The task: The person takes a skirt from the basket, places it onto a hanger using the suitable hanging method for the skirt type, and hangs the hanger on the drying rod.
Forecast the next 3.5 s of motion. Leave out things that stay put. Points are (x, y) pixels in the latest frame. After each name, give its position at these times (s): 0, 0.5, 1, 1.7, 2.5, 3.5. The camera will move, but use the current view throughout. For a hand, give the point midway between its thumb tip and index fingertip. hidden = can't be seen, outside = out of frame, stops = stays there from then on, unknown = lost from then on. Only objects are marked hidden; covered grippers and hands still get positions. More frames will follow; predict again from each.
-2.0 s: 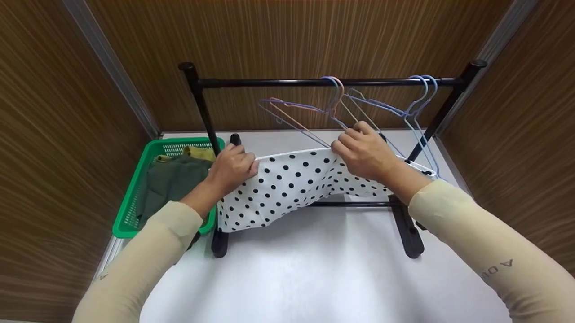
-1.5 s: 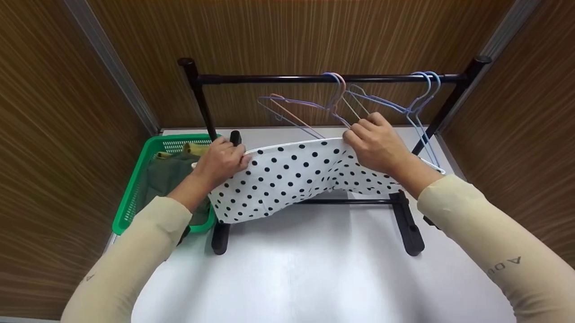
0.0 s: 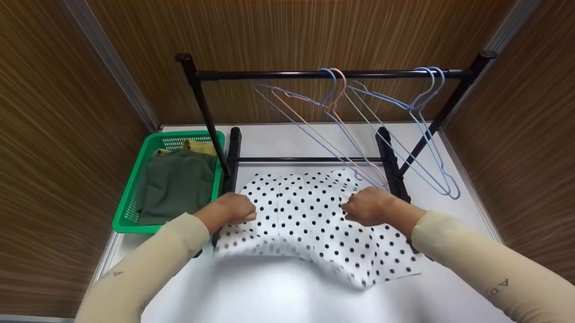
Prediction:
white polka-dot skirt: (310, 223) (310, 237) (309, 235) (313, 242) (320, 226) (330, 200)
left hand: (251, 211) (249, 192) (261, 183) (296, 179) (293, 164) (257, 172)
right hand: (355, 213) (352, 212) (341, 213) (312, 171) (314, 154) (356, 126)

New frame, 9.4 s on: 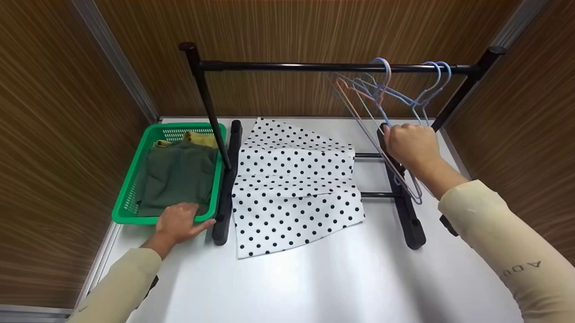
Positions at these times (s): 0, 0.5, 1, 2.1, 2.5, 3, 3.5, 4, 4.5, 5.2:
lavender-blue wire hanger: (379, 124) (397, 125) (422, 126) (416, 128) (405, 130) (393, 136) (386, 149) (387, 165) (391, 175) (384, 180)
pink wire hanger: (378, 127) (397, 127) (422, 128) (426, 121) (423, 128) stops
pair of light blue wire hangers: (417, 117) (417, 117) (430, 125) (431, 121) (428, 128) stops
left hand: (210, 214) (210, 215) (210, 214) (210, 215) (210, 214) (210, 214) (210, 213) (210, 214) (210, 214) (234, 190)
right hand: (399, 135) (414, 136) (438, 139) (436, 135) (427, 137) (419, 146) (409, 160) (404, 174) (404, 181) (396, 187)

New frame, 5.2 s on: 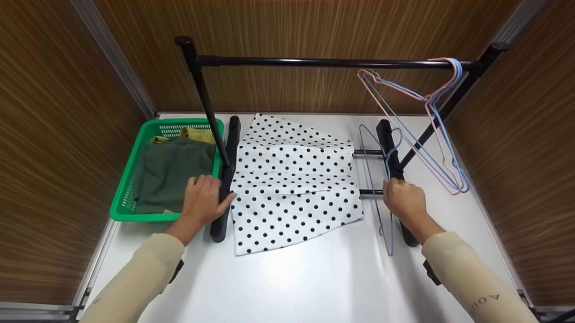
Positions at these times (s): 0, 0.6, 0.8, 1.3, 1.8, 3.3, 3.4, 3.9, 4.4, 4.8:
white polka-dot skirt: (293, 183) (293, 183) (293, 183) (293, 183) (293, 183) (286, 171) (283, 169) (279, 165) (290, 169) (292, 173)
lavender-blue wire hanger: (383, 178) (378, 178) (377, 180) (374, 180) (373, 179) (372, 178) (372, 178) (368, 176) stops
left hand: (231, 187) (278, 198) (291, 208) (309, 229) (326, 222) (332, 183) (329, 176) (318, 157) (332, 190) (334, 189)
right hand: (395, 185) (391, 188) (390, 188) (383, 188) (382, 188) (380, 185) (379, 184) (374, 179) (376, 176) (371, 179)

